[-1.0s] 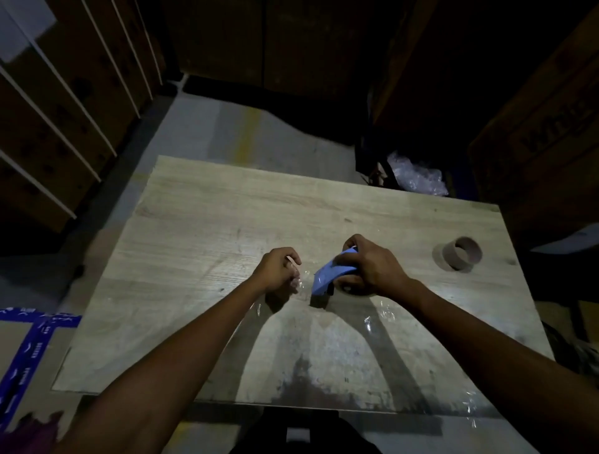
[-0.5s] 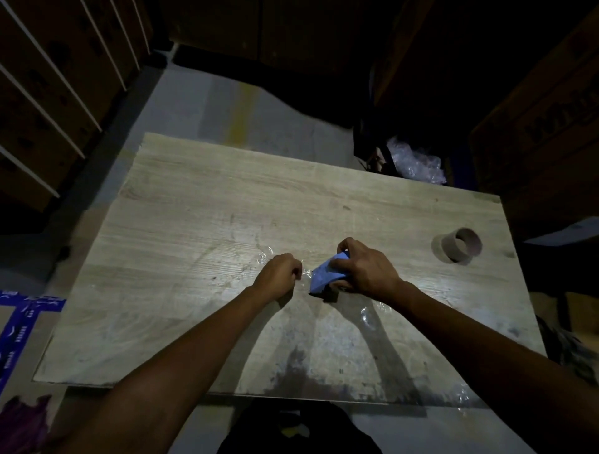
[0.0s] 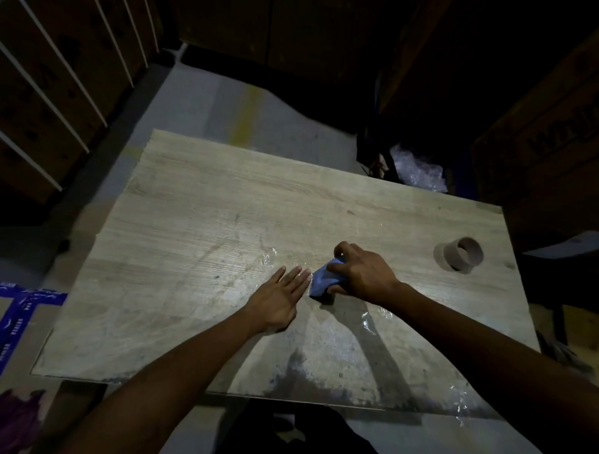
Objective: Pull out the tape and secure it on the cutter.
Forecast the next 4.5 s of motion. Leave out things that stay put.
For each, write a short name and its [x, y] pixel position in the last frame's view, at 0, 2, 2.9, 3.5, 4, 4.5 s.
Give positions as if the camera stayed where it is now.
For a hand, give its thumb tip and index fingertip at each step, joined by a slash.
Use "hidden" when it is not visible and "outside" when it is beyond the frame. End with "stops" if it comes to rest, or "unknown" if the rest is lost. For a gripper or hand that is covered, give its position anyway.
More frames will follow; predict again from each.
blue tape dispenser with clear tape roll: [330, 279] [334, 294] [359, 286] [353, 291] [355, 293] [360, 292]
left hand: [298, 304]/[306, 276] [311, 316]/[308, 279] [332, 277]/[337, 294] [339, 288]/[339, 288] [340, 289]/[338, 287] [351, 303]/[347, 271]
right hand: [330, 293]/[331, 271] [327, 285]/[332, 277] [371, 267]/[366, 276] [370, 279]/[364, 279] [376, 283]/[365, 286] [367, 297]/[381, 274]

